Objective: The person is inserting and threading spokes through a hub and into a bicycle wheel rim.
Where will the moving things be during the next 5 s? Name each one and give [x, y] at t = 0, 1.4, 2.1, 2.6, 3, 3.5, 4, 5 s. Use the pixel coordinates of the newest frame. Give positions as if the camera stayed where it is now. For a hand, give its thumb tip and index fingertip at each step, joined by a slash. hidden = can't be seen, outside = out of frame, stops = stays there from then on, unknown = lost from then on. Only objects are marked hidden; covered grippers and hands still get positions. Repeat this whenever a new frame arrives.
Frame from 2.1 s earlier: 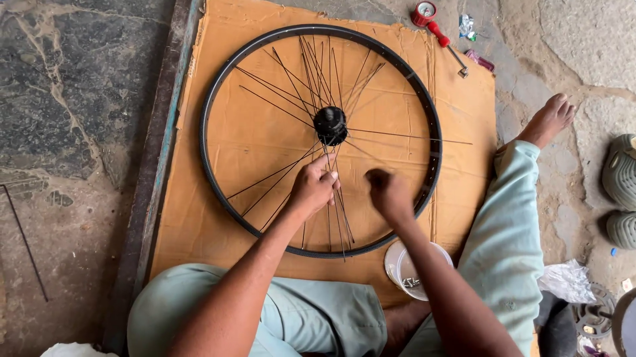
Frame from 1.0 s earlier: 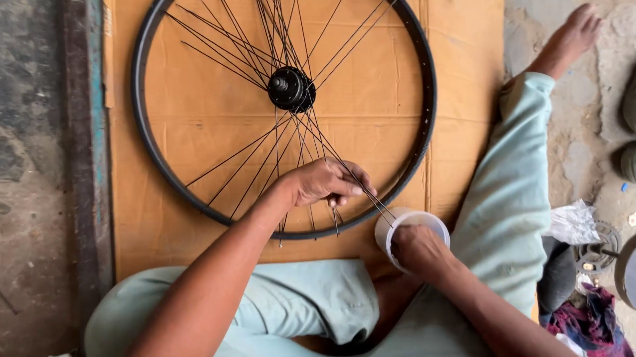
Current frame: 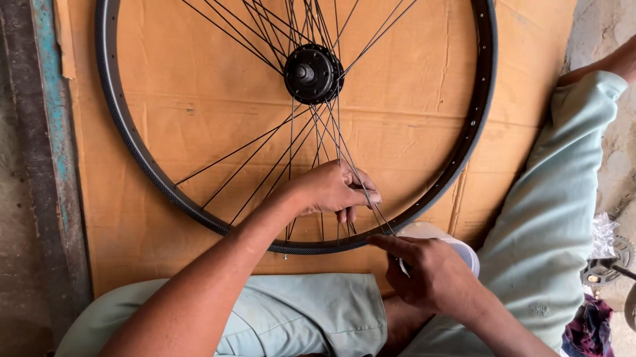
black bicycle wheel with hub and spokes: [303, 71] [311, 76] [335, 72] [332, 67] [330, 87] [333, 79] [331, 70] [330, 67]
left hand: [376, 200]/[376, 201] [413, 232]/[410, 235] [427, 233]/[423, 234] [432, 235]/[425, 234] [432, 238]/[430, 238] [444, 238]/[441, 243] [446, 231]/[441, 242] [444, 231]/[440, 237]
right hand: [394, 265]/[375, 239] [444, 276]/[442, 260] [434, 245]/[440, 245] [431, 241]/[436, 244] [448, 253]/[460, 259] [447, 258]/[460, 261] [446, 260]/[461, 262] [456, 252]/[473, 250]

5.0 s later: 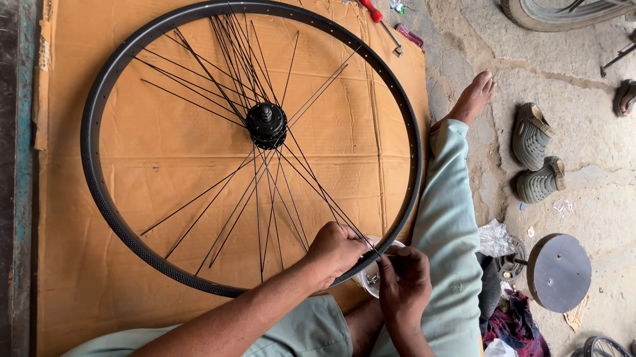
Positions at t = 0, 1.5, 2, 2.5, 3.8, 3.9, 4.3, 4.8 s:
black bicycle wheel with hub and spokes: [256, 139] [261, 137] [258, 128] [243, 108] [261, 132] [257, 138] stops
left hand: [369, 245]/[368, 251] [369, 244]/[358, 256] [353, 238]/[345, 248] [325, 224]/[320, 231] [352, 230]/[353, 236] [356, 229]/[357, 233] [363, 226]/[365, 232] [360, 229]/[363, 234]
right hand: [383, 260]/[393, 254] [373, 261]/[373, 257] [355, 269]/[359, 268] [358, 285]/[349, 280] [383, 286]/[376, 277] [379, 277]/[374, 272] [382, 269]/[386, 261] [372, 270]/[381, 267]

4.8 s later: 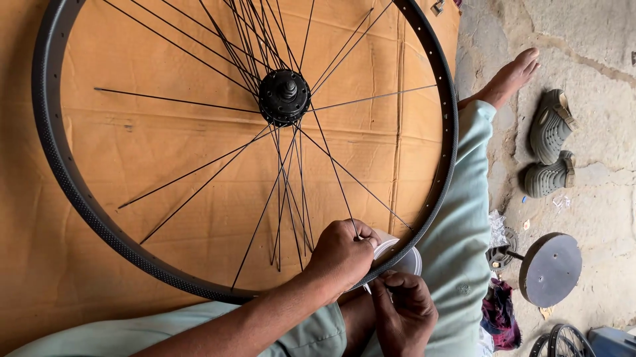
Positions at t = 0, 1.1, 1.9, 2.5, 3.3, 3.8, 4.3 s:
black bicycle wheel with hub and spokes: [258, 107] [261, 105] [264, 100] [271, 110] [264, 95] [295, 105] [280, 91]
left hand: [372, 239]/[374, 244] [380, 246]/[369, 243] [377, 256]/[362, 250] [382, 251]/[359, 254] [346, 252]/[319, 263] [263, 106]/[263, 105] [313, 46]/[298, 48]
right hand: [376, 281]/[387, 281] [378, 268]/[375, 259] [368, 269]/[368, 260] [367, 269]/[368, 262] [398, 250]/[373, 230] [300, 291]/[297, 271] [274, 268]/[261, 253]

